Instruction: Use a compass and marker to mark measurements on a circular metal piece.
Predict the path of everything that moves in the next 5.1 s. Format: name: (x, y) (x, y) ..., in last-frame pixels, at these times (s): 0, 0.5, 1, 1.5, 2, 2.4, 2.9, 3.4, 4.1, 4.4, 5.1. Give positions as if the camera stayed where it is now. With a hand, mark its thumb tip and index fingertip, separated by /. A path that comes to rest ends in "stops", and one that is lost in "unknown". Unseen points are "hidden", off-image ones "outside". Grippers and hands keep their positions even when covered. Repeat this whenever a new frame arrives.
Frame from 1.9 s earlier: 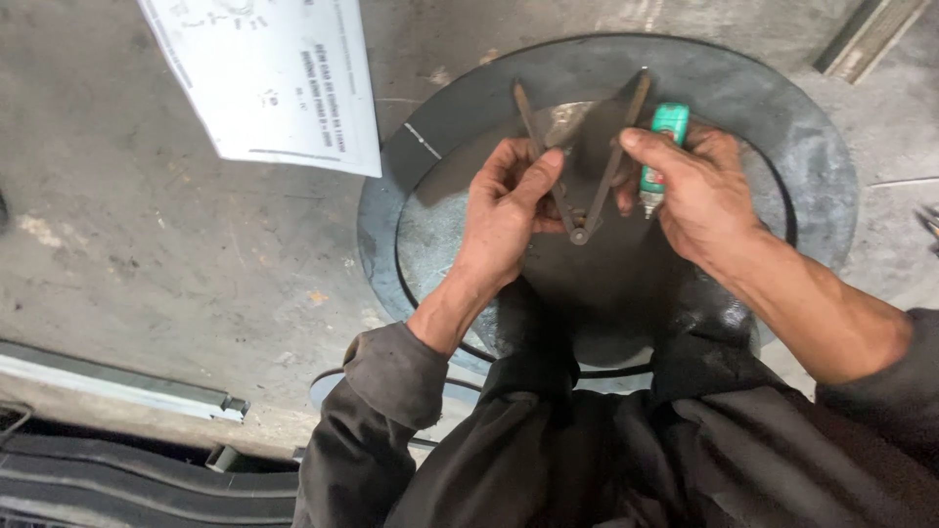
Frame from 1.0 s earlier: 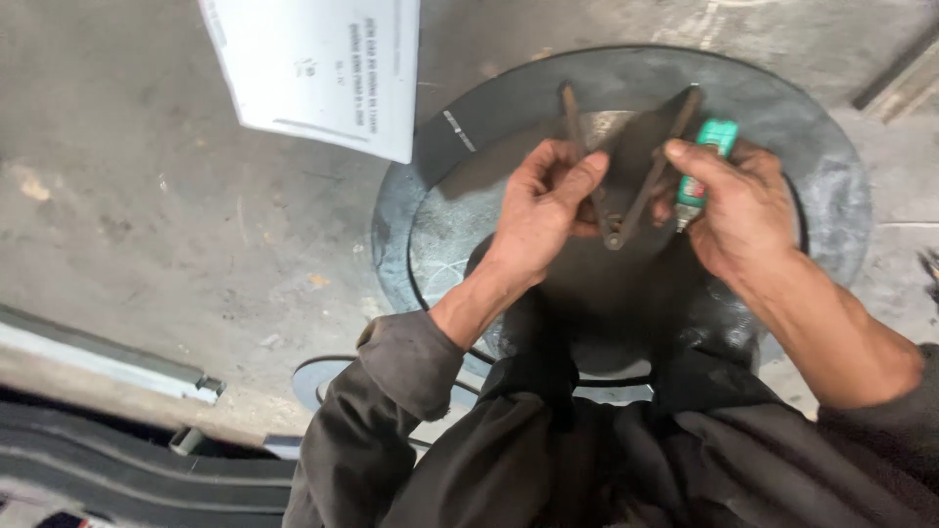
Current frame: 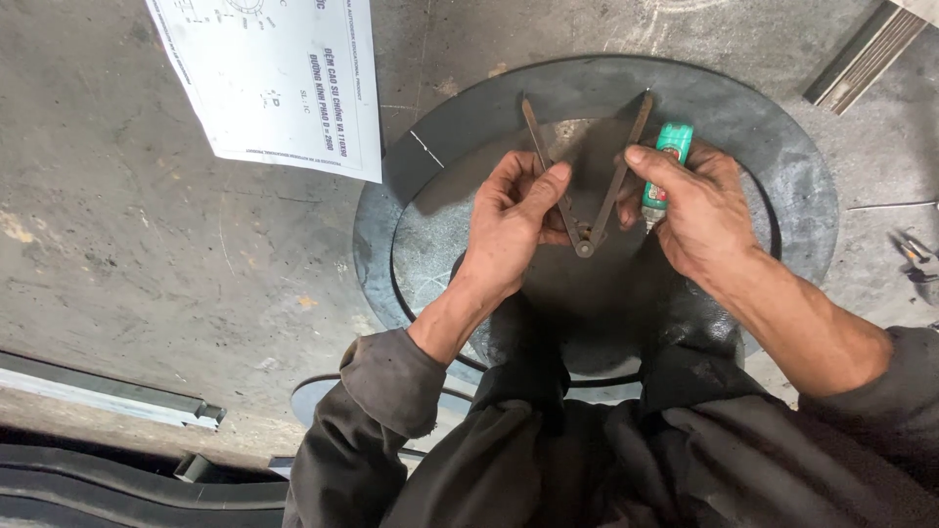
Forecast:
metal divider compass: (585, 194) (585, 194) (581, 194) (582, 196) (579, 194) (579, 195) (587, 208) (585, 260) (589, 275) (591, 298) (585, 305)
green marker pen: (665, 173) (664, 173) (661, 174) (660, 173) (656, 175) (654, 174) (669, 183) (655, 229) (728, 214) (693, 49) (697, 73)
left hand: (558, 167)/(557, 178) (557, 168)/(558, 175) (555, 169)/(554, 179) (554, 169)/(552, 180) (539, 157)/(536, 146) (538, 156)/(535, 136) (551, 172)/(531, 133) (546, 225)/(551, 233) (552, 226)/(563, 234) (573, 241)/(578, 254) (566, 243)/(573, 260)
right hand: (634, 148)/(626, 154) (632, 152)/(628, 156) (630, 151)/(623, 154) (630, 153)/(623, 155) (626, 153)/(619, 155) (624, 152)/(618, 155) (638, 167)/(628, 167) (618, 232)/(624, 240) (699, 213)/(702, 204) (647, 70)/(709, 45) (680, 72)/(716, 81)

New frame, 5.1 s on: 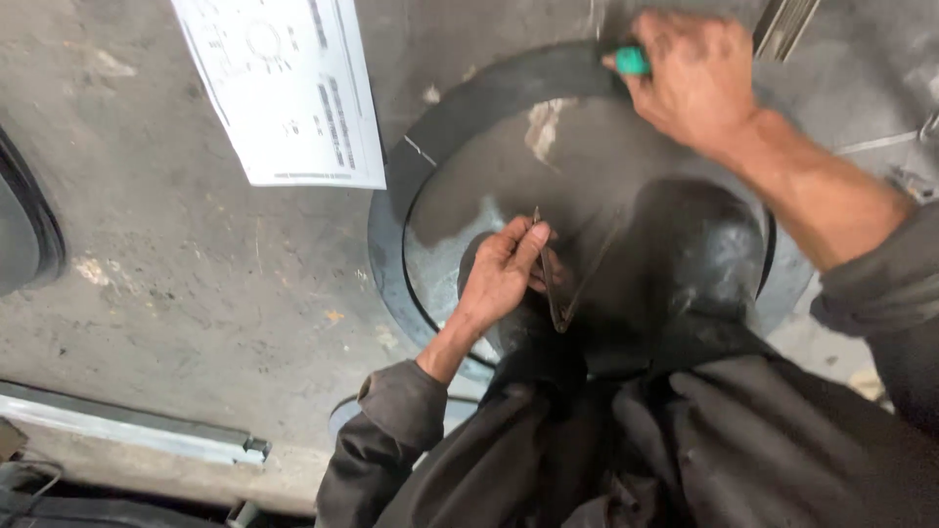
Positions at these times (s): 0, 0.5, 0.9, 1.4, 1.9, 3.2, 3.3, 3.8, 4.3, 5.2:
green marker pen: (631, 62) (620, 61) (604, 66) (606, 61) (819, 163) (698, 87) (703, 90) (708, 87) (710, 92) (689, 77)
right hand: (616, 63)/(649, 65) (614, 57)/(645, 63) (599, 73)/(633, 61) (613, 57)/(639, 54) (806, 158)/(822, 150) (706, 90)/(750, 88) (711, 89)/(750, 89) (723, 86)/(748, 86) (730, 92)/(747, 86) (706, 82)/(746, 83)

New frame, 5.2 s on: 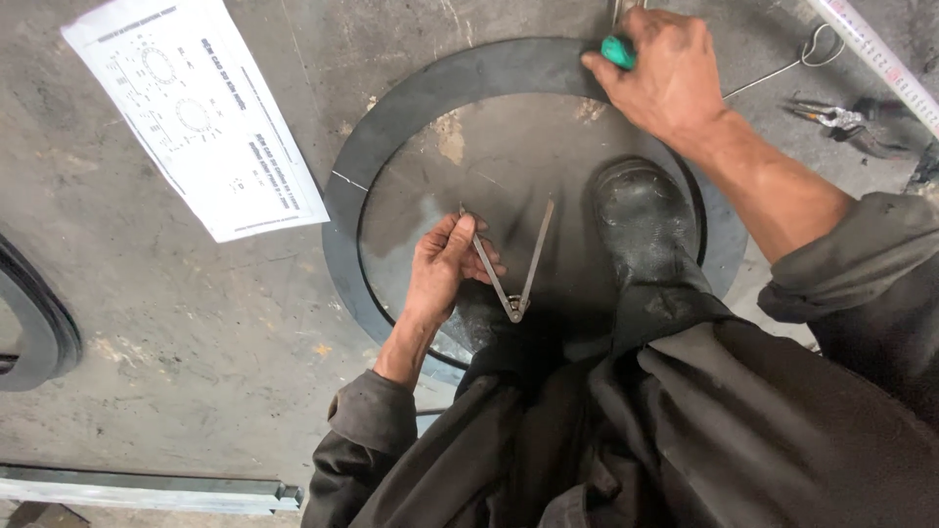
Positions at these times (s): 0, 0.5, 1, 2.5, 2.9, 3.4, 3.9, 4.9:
metal divider compass: (514, 271) (533, 221) (784, 262) (575, 142) (576, 138) (569, 140) (564, 130) (557, 128)
green marker pen: (616, 53) (524, 169) (524, 169) hidden hidden hidden hidden hidden
steel tape measure: (880, 59) (880, 59) (908, 63) (592, 64) (580, 69) (570, 70) (558, 66) (570, 69)
left hand: (466, 221)/(485, 231) (477, 169)/(500, 176) outside (501, 64)/(527, 79) (520, 78)/(533, 95) (489, 78)/(486, 92) (494, 58)/(476, 49) (496, 61)/(483, 54)
right hand: (598, 64)/(635, 56) (622, 190)/(603, 136) (834, 213)/(799, 200) (599, 81)/(592, 81) (598, 80)/(591, 86) (597, 83)/(588, 89) (594, 81)/(588, 95) (589, 81)/(584, 96)

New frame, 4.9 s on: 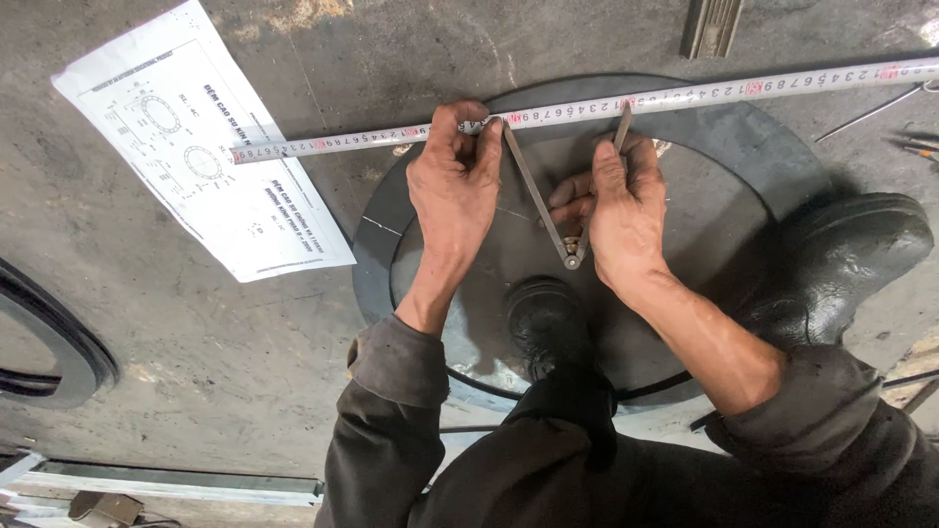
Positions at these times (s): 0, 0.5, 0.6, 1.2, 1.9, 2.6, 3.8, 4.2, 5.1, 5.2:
steel tape measure: (587, 110) (588, 109) (587, 109) (587, 113) (585, 115) (580, 120) stops
left hand: (496, 126)/(481, 119) (494, 125)/(480, 120) (495, 125)/(480, 120) (495, 129)/(480, 122) (495, 131)/(480, 125) (493, 136)/(478, 129) (498, 142)/(484, 132) (499, 141)/(484, 132) (522, 153)/(512, 171) (521, 152)/(512, 170)

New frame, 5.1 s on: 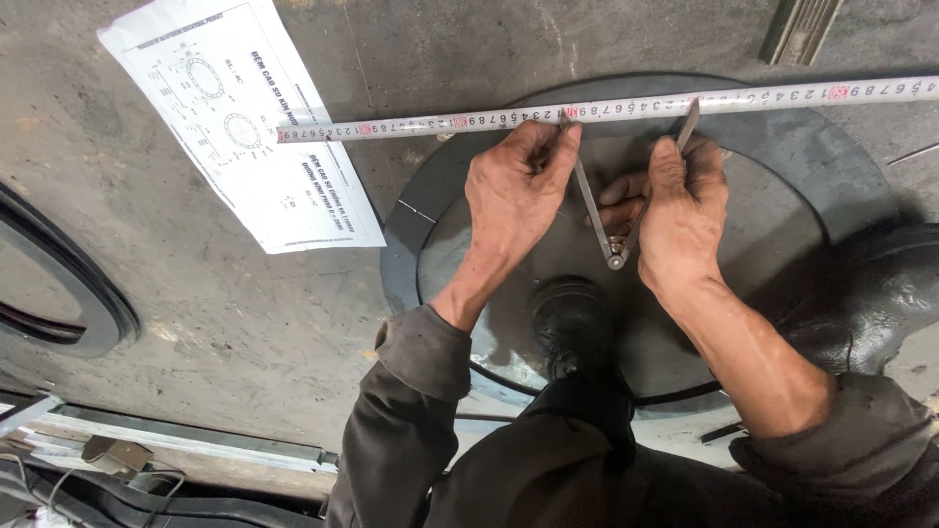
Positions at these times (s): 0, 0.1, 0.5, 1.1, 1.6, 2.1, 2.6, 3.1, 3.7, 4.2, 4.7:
left hand: (575, 132)/(560, 151) (574, 131)/(560, 150) (574, 129)/(560, 146) (571, 130)/(555, 149) (571, 129)/(558, 135) (570, 128)/(559, 132) (577, 123)/(562, 131) (584, 120)/(568, 129) (583, 125)/(569, 135) stops

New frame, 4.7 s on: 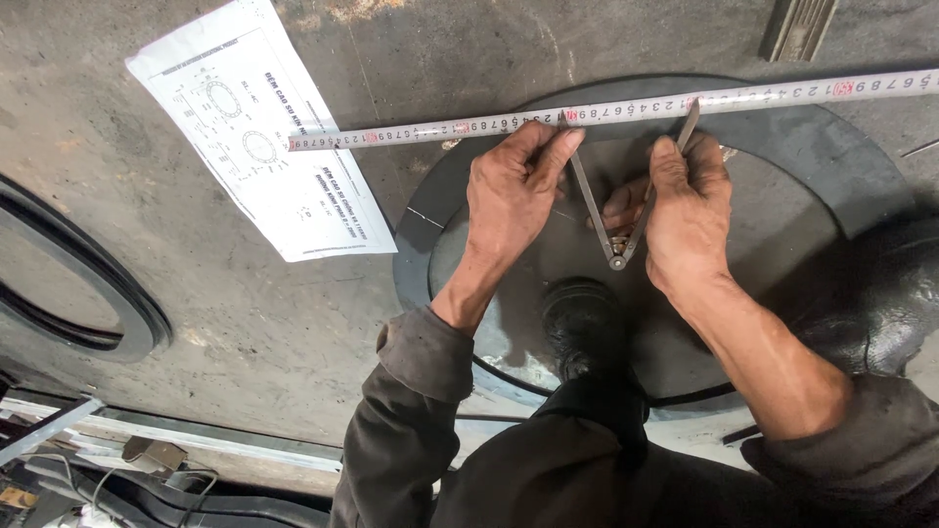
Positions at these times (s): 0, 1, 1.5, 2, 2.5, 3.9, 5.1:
metal divider compass: (624, 198) (622, 198) (622, 201) (591, 198) (541, 226) (564, 295) (628, 195)
left hand: (580, 136)/(570, 148) (578, 134)/(567, 150) (577, 137)/(568, 151) (516, 169)/(537, 183) (441, 183)/(488, 179) (492, 247)/(531, 239) (585, 146)/(591, 172)
right hand: (663, 140)/(658, 154) (664, 141)/(658, 153) (664, 142)/(655, 156) (669, 161)/(628, 172) (610, 305)/(584, 280) (571, 308)/(587, 363) (655, 158)/(643, 177)

